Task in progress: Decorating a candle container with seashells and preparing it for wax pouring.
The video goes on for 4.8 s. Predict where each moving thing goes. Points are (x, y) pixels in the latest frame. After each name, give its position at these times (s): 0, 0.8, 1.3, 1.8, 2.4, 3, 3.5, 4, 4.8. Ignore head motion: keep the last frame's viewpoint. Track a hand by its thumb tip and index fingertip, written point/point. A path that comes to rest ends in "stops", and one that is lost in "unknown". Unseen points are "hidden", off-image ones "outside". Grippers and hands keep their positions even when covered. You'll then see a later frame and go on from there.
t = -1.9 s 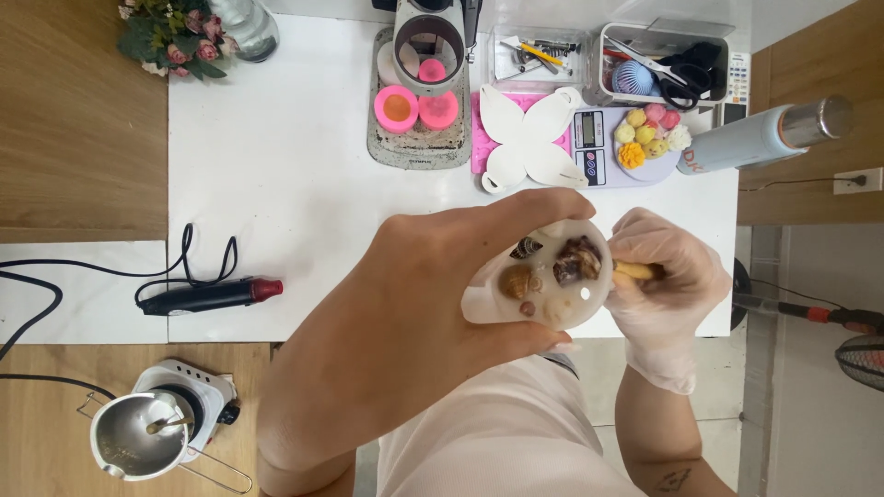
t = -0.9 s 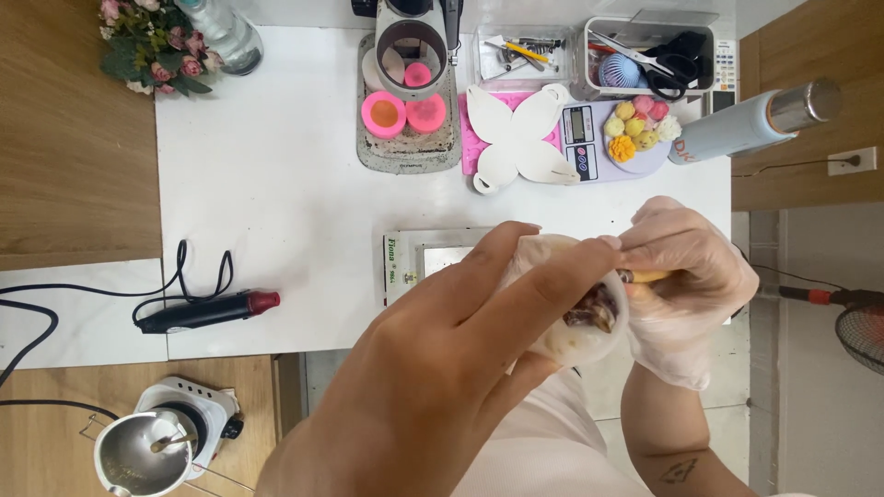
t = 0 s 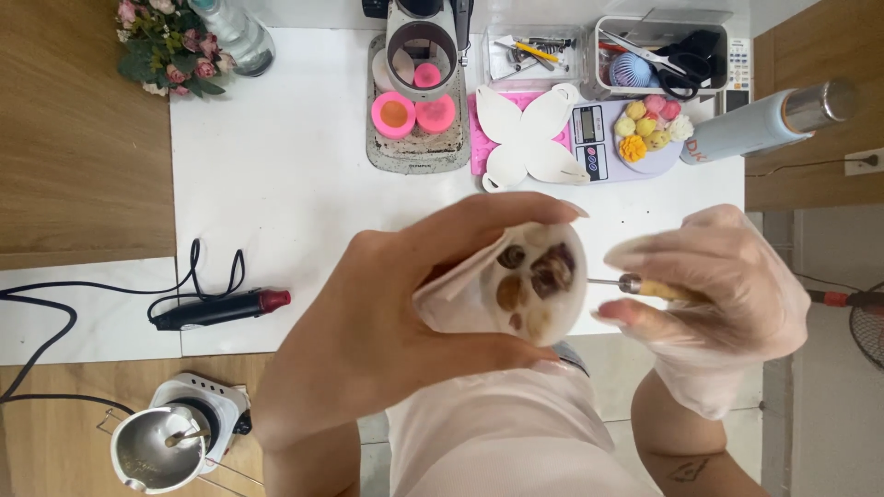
round white wax disc with seashells: (535, 283) (448, 236) (543, 256) (574, 271) (374, 205) (445, 209) (460, 206) (473, 207) (479, 226)
white paper tissue: (453, 297) (424, 283) (480, 294) (522, 321) (361, 276) (412, 227) (424, 226) (439, 230) (438, 221)
awl with wooden handle: (644, 286) (585, 249) (608, 233) (624, 237) (616, 153) (562, 147) (553, 140) (559, 149) (581, 154)
left hand: (545, 367)/(565, 212) (445, 296)/(460, 184) (566, 321)/(548, 175) (574, 324)/(568, 192) (346, 269)/(409, 173) (442, 249)/(453, 164) (465, 251)/(467, 159) (490, 266)/(473, 158) (502, 273)/(477, 176)
right hand: (590, 287)/(652, 260) (549, 270)/(573, 229) (574, 251)/(583, 232) (573, 251)/(594, 243) (631, 150)/(603, 167) (493, 233)/(499, 174) (484, 216)/(494, 193) (495, 208)/(503, 210) (496, 229)/(502, 220)

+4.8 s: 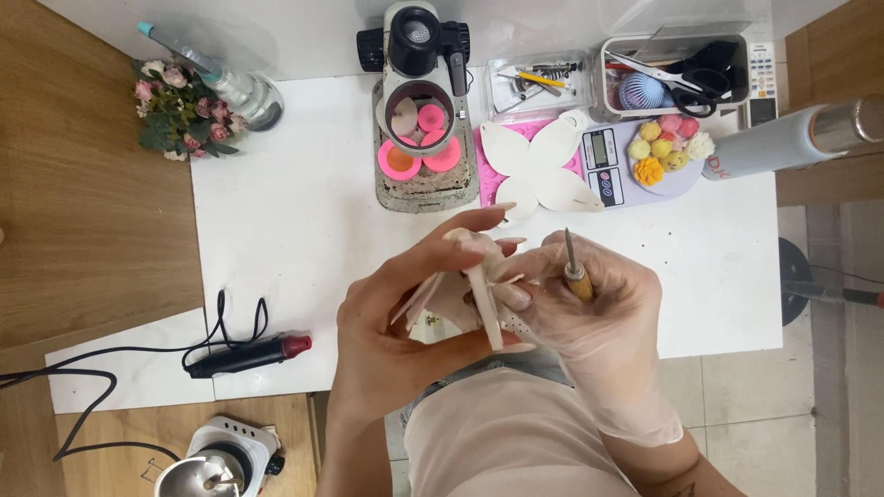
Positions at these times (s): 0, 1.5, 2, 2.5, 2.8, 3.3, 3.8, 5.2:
round white wax disc with seashells: (482, 297) (426, 239) (460, 232) (450, 267) (460, 268) (460, 259) (446, 266) (428, 262)
white paper tissue: (439, 293) (406, 272) (434, 269) (400, 259) (426, 281) (437, 284) (424, 289) (404, 281)
awl with wooden handle: (576, 275) (542, 101) (519, 91) stops
left hand: (510, 342)/(476, 247) (458, 270)/(381, 193) (463, 281)/(397, 199) (393, 260)/(409, 225) (375, 269)/(436, 247) (427, 279)/(440, 295) (428, 305)/(425, 297) (406, 299)/(403, 290)
right hand: (505, 284)/(510, 275) (524, 92)/(531, 85) (490, 227)/(488, 214) (482, 250)/(468, 234) (480, 240)/(467, 226) (491, 246)/(487, 212) (470, 316)/(471, 283) (459, 314)/(466, 289)

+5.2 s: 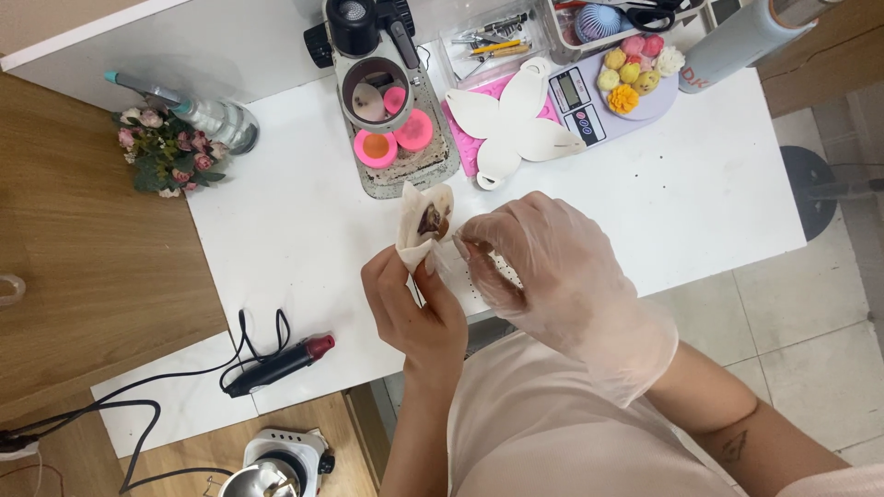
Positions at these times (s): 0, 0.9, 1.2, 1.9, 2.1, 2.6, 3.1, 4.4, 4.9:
round white wax disc with seashells: (432, 217) (430, 215) (430, 210) (392, 207) (401, 205) (423, 220) (459, 179) hidden hidden
white paper tissue: (412, 237) (413, 235) (414, 234) (378, 233) (401, 234) (412, 241) (441, 200) hidden hidden
curved metal tweezers: hidden hidden hidden hidden hidden hidden hidden (691, 119) (658, 119)
left hand: (416, 256)/(412, 246) (426, 251)/(419, 246) (426, 248)/(417, 244) (369, 243)/(384, 255) (369, 225)/(397, 226) (391, 233)/(414, 238) (423, 197)/(444, 196) (434, 344)/(471, 338) (448, 348)/(471, 340)
right hand: (466, 254)/(468, 225) (454, 245)/(450, 219) (453, 248)/(453, 217) (525, 174)/(528, 153) (581, 99)/(585, 83) (510, 24)/(506, 16) (508, 40)/(518, 21) (769, 127)/(698, 101) (745, 122)/(671, 96)

